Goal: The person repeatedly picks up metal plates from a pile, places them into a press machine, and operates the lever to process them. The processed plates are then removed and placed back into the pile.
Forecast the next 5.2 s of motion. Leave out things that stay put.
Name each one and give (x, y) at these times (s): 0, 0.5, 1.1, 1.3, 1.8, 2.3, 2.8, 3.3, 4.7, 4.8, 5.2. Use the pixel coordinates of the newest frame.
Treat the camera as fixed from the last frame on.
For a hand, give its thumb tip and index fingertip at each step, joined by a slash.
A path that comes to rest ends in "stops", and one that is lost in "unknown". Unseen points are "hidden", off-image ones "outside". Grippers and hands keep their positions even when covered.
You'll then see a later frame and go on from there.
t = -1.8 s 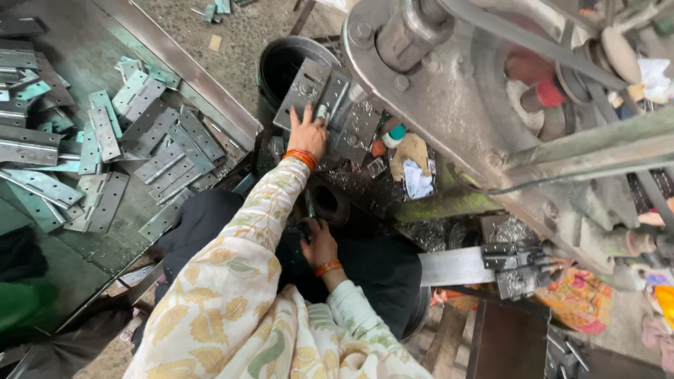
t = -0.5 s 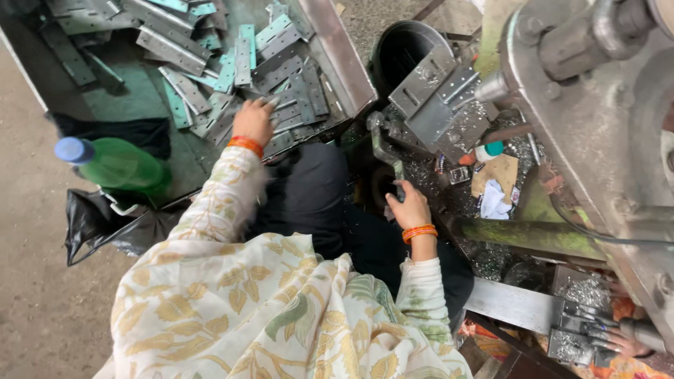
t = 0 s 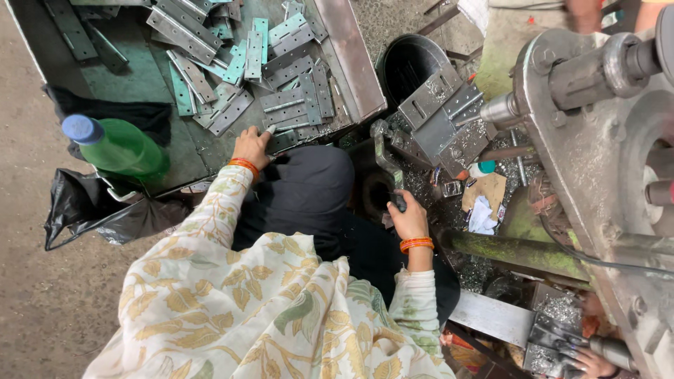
bent metal lever with black grip: (397, 180) (400, 176) (397, 177) (398, 176) (400, 178) (401, 179) (397, 181) (401, 180) (386, 190) (392, 186) (379, 192)
steel hinge plate: (278, 142) (270, 142) (248, 146) (250, 152) (255, 150) (396, 99) (477, 134) (475, 130) (484, 116) (483, 116) (477, 112)
left hand: (272, 157)/(271, 131) (258, 151)/(266, 125) (238, 155)/(244, 130) (239, 156)/(246, 131) (237, 158)/(245, 135) (348, 106)/(346, 82) (407, 147)/(424, 141) (409, 145)/(428, 142) (422, 134)/(432, 123) (424, 132)/(433, 121) (427, 132)/(428, 125)
right hand: (389, 203)/(397, 190) (392, 201)/(400, 188) (391, 201)/(398, 188) (391, 201)/(399, 189) (389, 203)/(397, 190) (384, 205)/(394, 193) (379, 208)/(391, 192) (381, 208)/(397, 190) (365, 218)/(379, 202) (375, 214)/(389, 197) (360, 222)/(369, 209)

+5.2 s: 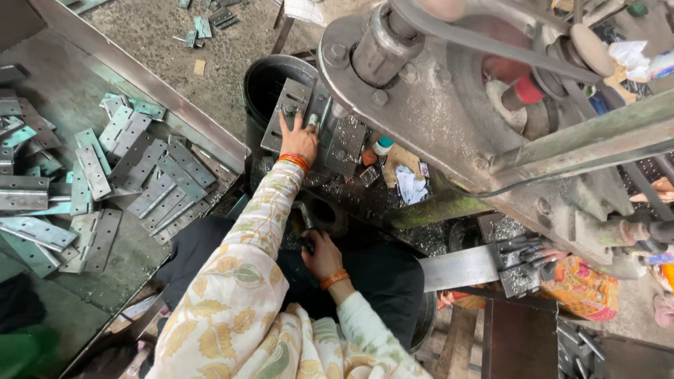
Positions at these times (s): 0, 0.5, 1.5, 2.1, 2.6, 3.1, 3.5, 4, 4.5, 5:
bent metal lever with black grip: (304, 216) (308, 198) (307, 202) (319, 212) (319, 212) (313, 197) (308, 219) (307, 210) (307, 202) (308, 217)
steel hinge plate: (321, 114) (326, 106) (314, 137) (302, 150) (328, 146) (318, 138) (318, 139) (316, 125) stops
left hand: (313, 138)/(313, 130) (315, 134)/(315, 121) (301, 168)/(302, 154) (295, 157)/(291, 147) (299, 138)/(288, 121) (300, 166)/(307, 147) (303, 169)/(307, 149) (306, 149)/(308, 136) (307, 152)/(308, 137) (309, 159)/(309, 144)
right hand: (303, 252)/(304, 236) (310, 229)/(315, 210) (308, 232)/(310, 214) (328, 201)/(336, 186) (353, 163)/(358, 158) (311, 204)/(318, 177) (300, 254)/(303, 233) (305, 244)/(308, 222) (306, 234)/(309, 214) (301, 251)/(304, 234)

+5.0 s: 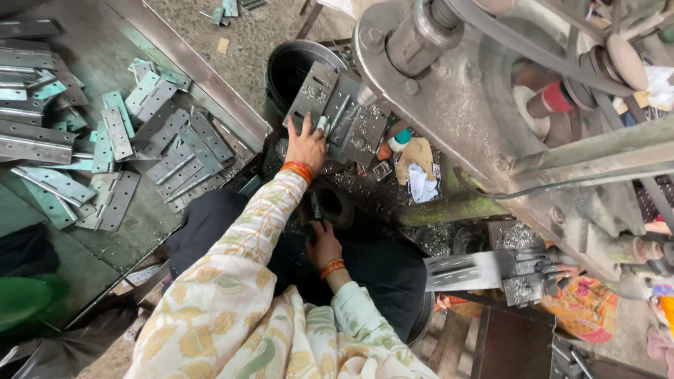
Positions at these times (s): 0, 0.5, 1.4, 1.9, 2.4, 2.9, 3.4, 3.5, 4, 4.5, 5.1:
bent metal lever with black grip: (316, 207) (314, 202) (316, 209) (321, 180) (320, 182) (325, 183) (318, 189) (319, 187) (320, 188) (317, 201) (317, 189)
steel hinge plate: (338, 115) (343, 99) (349, 100) (347, 93) (347, 93) (347, 93) (347, 93) (347, 93) hidden hidden hidden
steel hinge plate: (172, 165) (172, 165) (172, 165) (172, 165) (172, 158) (168, 130) (333, 131) (332, 132) (337, 122) (342, 105) (339, 106)
left hand: (324, 149)/(325, 134) (329, 134)/(331, 120) (338, 120)/(339, 107) (256, 140)/(255, 119) (175, 169)/(165, 145) (195, 140)/(176, 113) (320, 154)/(314, 136) (322, 168)/(315, 141) (323, 138)/(323, 130) (330, 131)/(329, 122) (324, 134)/(324, 121)
right hand: (307, 240)/(311, 223) (308, 238)/(311, 218) (307, 241)/(310, 225) (325, 205)/(329, 190) (321, 207)/(327, 190) (323, 208)/(328, 192) (316, 212)/(321, 196) (316, 212)/(321, 197) (315, 214)/(325, 195) (310, 237)/(313, 217) (318, 216)/(324, 196)

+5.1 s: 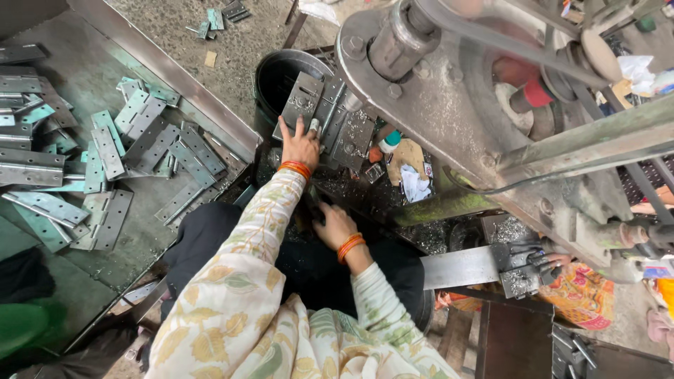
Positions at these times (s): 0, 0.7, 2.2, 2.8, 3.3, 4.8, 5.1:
bent metal lever with black grip: (313, 197) (310, 199) (311, 200) (323, 211) (323, 211) (307, 213) (312, 204)
steel hinge plate: (330, 116) (328, 111) (325, 131) (313, 152) (338, 149) (322, 120) (326, 121)
left hand: (317, 143)/(316, 131) (320, 135)/(321, 125) (315, 159)/(314, 138) (303, 164)/(305, 151) (299, 142)/(294, 120) (309, 149)/(313, 133) (313, 155)/(315, 139)
right hand: (315, 224)/(320, 204) (312, 226)/(317, 208) (310, 224)/(313, 208) (327, 201)/(336, 185) (357, 167)/(362, 164) (301, 245)/(304, 227) (309, 234)/(314, 210)

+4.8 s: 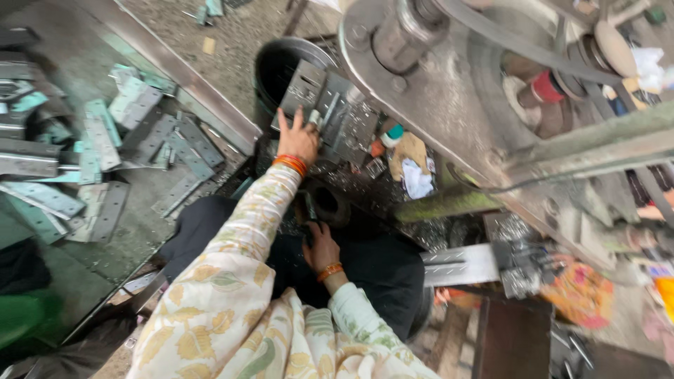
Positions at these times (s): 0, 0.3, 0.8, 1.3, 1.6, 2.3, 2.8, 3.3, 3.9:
bent metal lever with black grip: (311, 207) (317, 199) (315, 206) (314, 203) (316, 207) (317, 186) stops
steel hinge plate: (330, 114) (334, 115) (338, 105) (341, 94) stops
steel hinge plate: (178, 195) (178, 195) (178, 195) (178, 195) (178, 195) (192, 183) (173, 185) (299, 139) (328, 131)
left hand: (315, 142)/(319, 126) (319, 148)/(322, 132) (324, 138)/(324, 127) (329, 122)/(330, 106) (331, 124)/(331, 109) (194, 194)/(186, 174) (172, 189)/(159, 169) (289, 137)/(281, 116) (311, 160)/(315, 139)
right hand: (304, 240)/(308, 221) (313, 229)/(318, 204) (306, 245)/(310, 224) (309, 241)/(312, 220) (310, 241)/(313, 221) (318, 212)/(320, 197) (319, 216)/(321, 199) (313, 219)/(315, 202) (313, 216)/(320, 198)

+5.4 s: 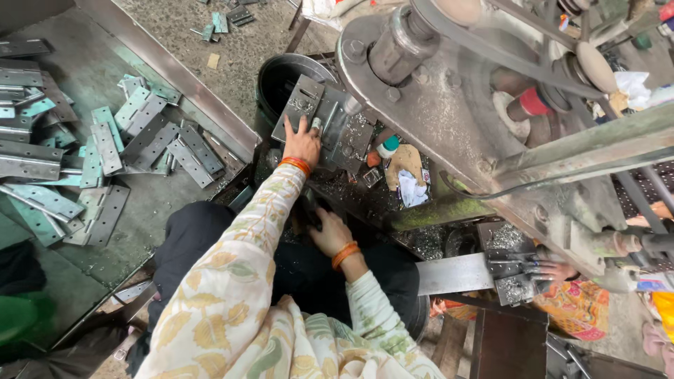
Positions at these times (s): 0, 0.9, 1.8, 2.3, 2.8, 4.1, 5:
bent metal lever with black grip: (311, 200) (309, 211) (311, 197) (322, 211) (322, 211) (304, 211) (308, 209)
steel hinge plate: (329, 120) (335, 108) (318, 143) (326, 160) (322, 144) (322, 119) (329, 114)
left hand: (316, 142)/(317, 128) (326, 129)/(324, 121) (300, 172)/(304, 159) (304, 151)/(302, 144) (312, 168)/(307, 142) (311, 147)/(313, 134) (317, 146)/(321, 132)
right hand: (309, 229)/(315, 210) (303, 246)/(307, 227) (310, 229)/(313, 211) (343, 183)/(352, 170) (326, 182)/(328, 164) (299, 243)/(303, 225) (305, 244)/(309, 224)

